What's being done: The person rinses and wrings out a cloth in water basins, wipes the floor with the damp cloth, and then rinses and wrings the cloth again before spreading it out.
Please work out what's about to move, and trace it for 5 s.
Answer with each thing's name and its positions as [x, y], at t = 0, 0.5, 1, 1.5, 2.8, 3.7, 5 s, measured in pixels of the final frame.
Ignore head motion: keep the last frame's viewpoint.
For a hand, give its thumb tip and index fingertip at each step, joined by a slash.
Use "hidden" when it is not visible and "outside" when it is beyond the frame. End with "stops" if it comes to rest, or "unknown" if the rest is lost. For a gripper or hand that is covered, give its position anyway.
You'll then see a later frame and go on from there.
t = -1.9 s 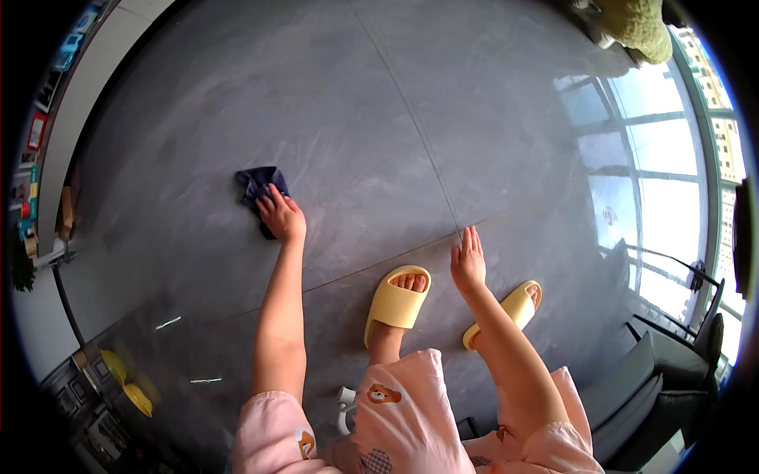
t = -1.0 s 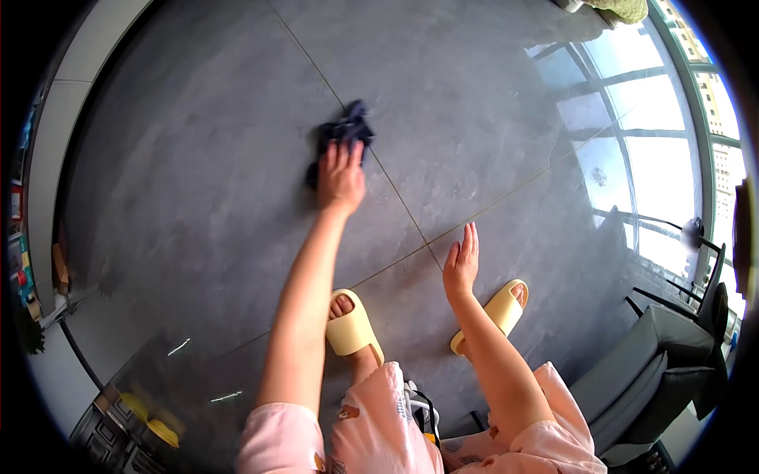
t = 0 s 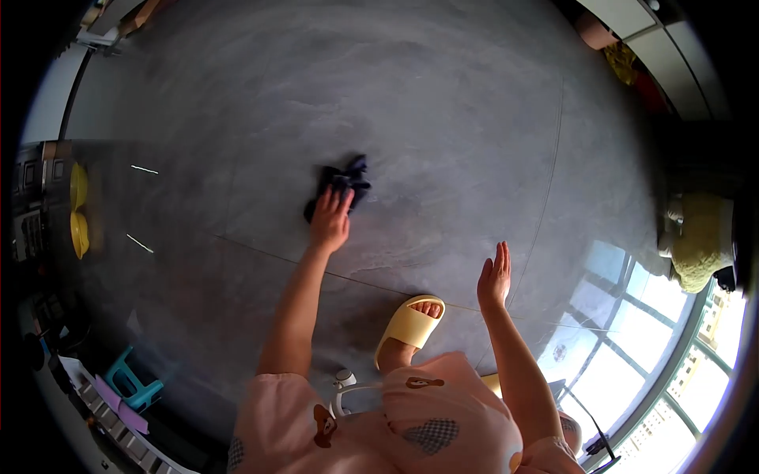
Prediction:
navy blue cleaning cloth: [340, 186] [377, 289] [263, 184] [355, 218] [472, 185] [439, 258] [282, 199]
left hand: [345, 215]/[351, 190] [377, 315]/[385, 299] [281, 206]/[274, 183] [346, 246]/[362, 231] [405, 203]/[408, 195] [365, 287]/[372, 272] unknown
right hand: [491, 261]/[500, 243] [441, 253]/[443, 238] [437, 255]/[439, 240] [451, 248]/[452, 230] [526, 182]/[521, 177] [495, 226]/[499, 220] [292, 192]/[297, 154]

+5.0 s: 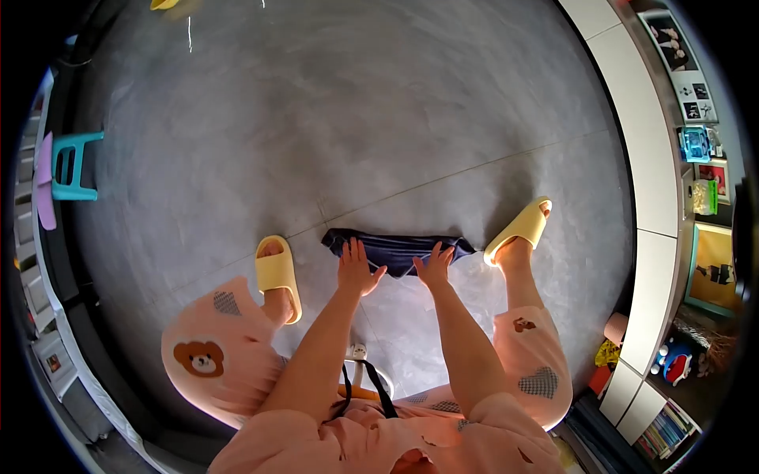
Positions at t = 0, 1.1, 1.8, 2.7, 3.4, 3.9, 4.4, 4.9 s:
navy blue cleaning cloth: [397, 251] [362, 126] [376, 37] outside outside outside outside outside
yellow basin with duck print: [164, 4] [164, 4] [164, 4] [164, 4] [164, 4] [164, 4] [164, 4] outside
right hand: [411, 260]/[440, 241] [387, 131]/[402, 112] [395, 35]/[411, 29] outside outside outside outside outside

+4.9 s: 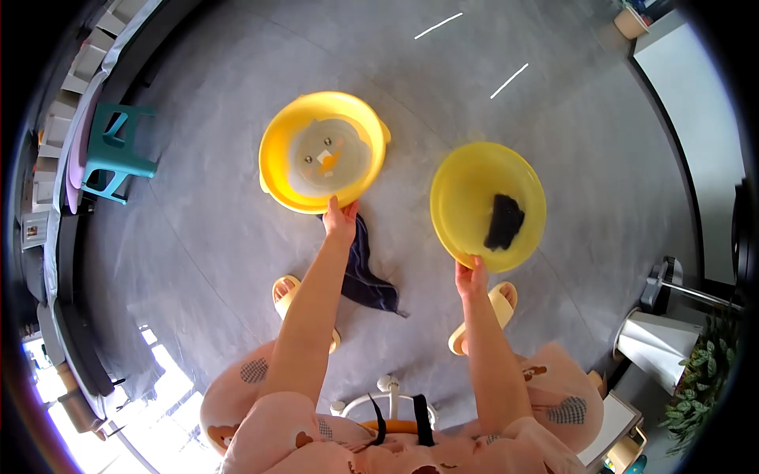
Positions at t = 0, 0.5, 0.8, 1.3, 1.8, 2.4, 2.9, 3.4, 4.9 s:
navy blue cleaning cloth: [362, 270] [362, 270] [362, 270] [362, 270] [362, 270] [343, 253] [420, 231] [487, 195] [476, 193]
yellow basin with duck print: [324, 153] [269, 151] [221, 191] [183, 267] [179, 279] stops
plain translucent yellow basin: [487, 207] [450, 163] [361, 143] [249, 186] [235, 196] stops
left hand: [330, 194]/[336, 192] [270, 193]/[273, 193] [221, 237]/[224, 234] [203, 298]/[205, 294] [211, 294]/[219, 287] [362, 276]/[339, 232] [440, 249]/[441, 211] [502, 192]/[500, 188] [478, 212]/[495, 204]
right hand: [472, 252]/[472, 246] [443, 215]/[446, 207] [370, 193]/[373, 187] [274, 216]/[275, 215] [275, 226]/[280, 228] [472, 246]/[471, 236] [496, 237]/[513, 223] [514, 215]/[524, 206] [471, 232]/[471, 222]

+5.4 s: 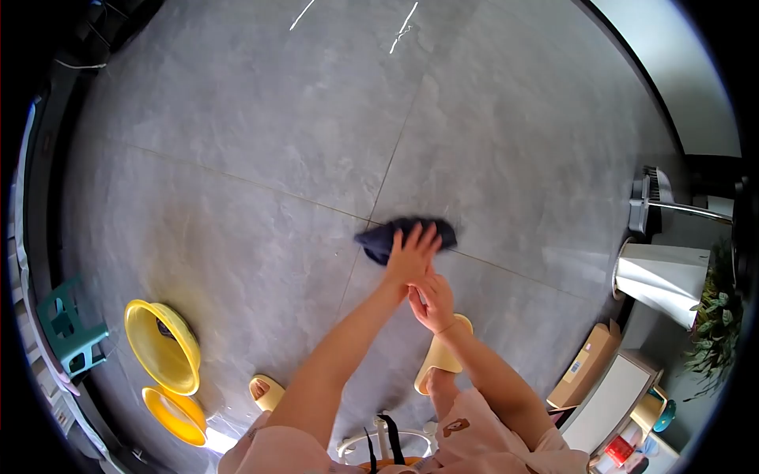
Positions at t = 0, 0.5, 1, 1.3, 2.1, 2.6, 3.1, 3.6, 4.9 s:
navy blue cleaning cloth: [404, 238] [277, 208] [371, 296] [344, 353] [363, 356] [375, 389] [289, 338] [345, 356] [233, 316]
left hand: [427, 264]/[436, 240] [283, 218]/[290, 194] [390, 323]/[404, 302] [355, 370]/[369, 353] [360, 369]/[364, 342] [373, 389]/[369, 375] [281, 338]/[274, 328] [346, 367]/[355, 357] [235, 324]/[236, 304]
right hand: [415, 287]/[413, 281] [425, 299]/[421, 294] [421, 326]/[417, 320] [419, 342]/[415, 339] [417, 356]/[412, 354] [414, 352]/[408, 348] [412, 348]/[406, 344] [413, 346]/[405, 341] [394, 361]/[382, 357]

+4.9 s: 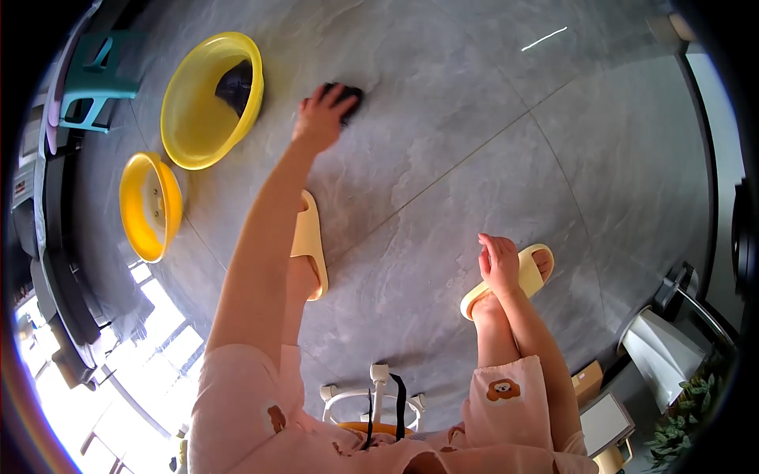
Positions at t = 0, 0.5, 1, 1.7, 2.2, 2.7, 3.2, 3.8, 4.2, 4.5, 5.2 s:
navy blue cleaning cloth: [343, 103] [430, 237] [396, 256] [398, 193] [210, 217] [184, 243] [195, 176] [218, 180] [246, 185] [224, 188] [166, 211]
plain translucent yellow basin: [212, 101] [212, 101] [212, 101] [212, 101] [212, 101] [212, 101] [216, 130] [216, 183] [225, 181] stops
left hand: [333, 116]/[354, 96] [428, 262]/[447, 244] [387, 274]/[409, 266] [387, 210]/[404, 194] [200, 210]/[198, 196] [170, 247]/[175, 232] [185, 188]/[188, 175] [220, 200]/[212, 175] [252, 206]/[235, 182] [194, 208]/[192, 205] [161, 222]/[161, 216]
right hand: [484, 250]/[482, 235] [484, 251]/[481, 238] [482, 256]/[478, 242] [477, 214]/[470, 203] [227, 194]/[228, 186] [224, 144]/[244, 142] [248, 180]/[260, 172] [252, 249]/[259, 253] [235, 178]/[244, 164] [257, 156]/[259, 151] [165, 207]/[172, 202]

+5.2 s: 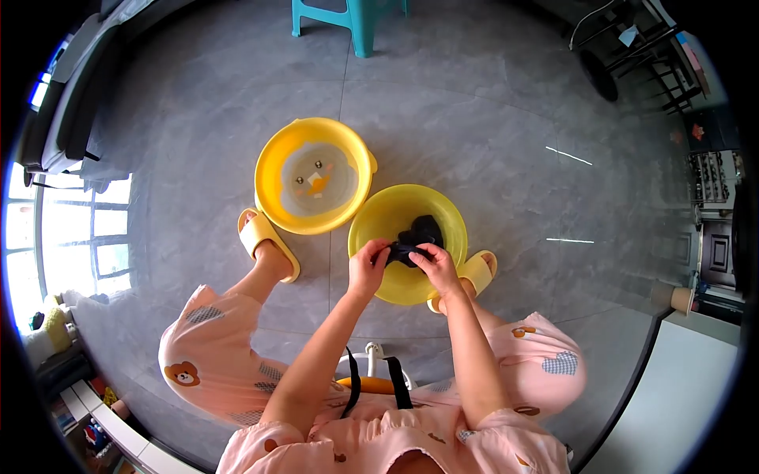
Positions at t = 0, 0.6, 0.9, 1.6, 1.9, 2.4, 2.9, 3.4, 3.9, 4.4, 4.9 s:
navy blue cleaning cloth: [402, 251] [412, 258] [397, 241] [416, 230] [425, 233] [396, 231] [432, 261] [402, 274] [411, 268] [407, 266] [406, 276]
left hand: [387, 250]/[387, 244] [382, 253]/[380, 245] [377, 235]/[377, 226] [382, 241]/[394, 221] [385, 259]/[398, 234] [380, 260]/[387, 229] [428, 272]/[428, 260] [395, 244]/[397, 247] [400, 243]/[398, 259] [404, 242]/[399, 250] [416, 259]/[424, 265]
right hand: [411, 254]/[412, 252] [435, 240]/[434, 239] [411, 229]/[405, 221] [455, 225]/[448, 225] [476, 238]/[468, 239] [405, 252]/[404, 240] [435, 239]/[425, 248] [406, 278]/[402, 266] [416, 260]/[410, 259] [407, 276]/[412, 244] [412, 262]/[407, 250]

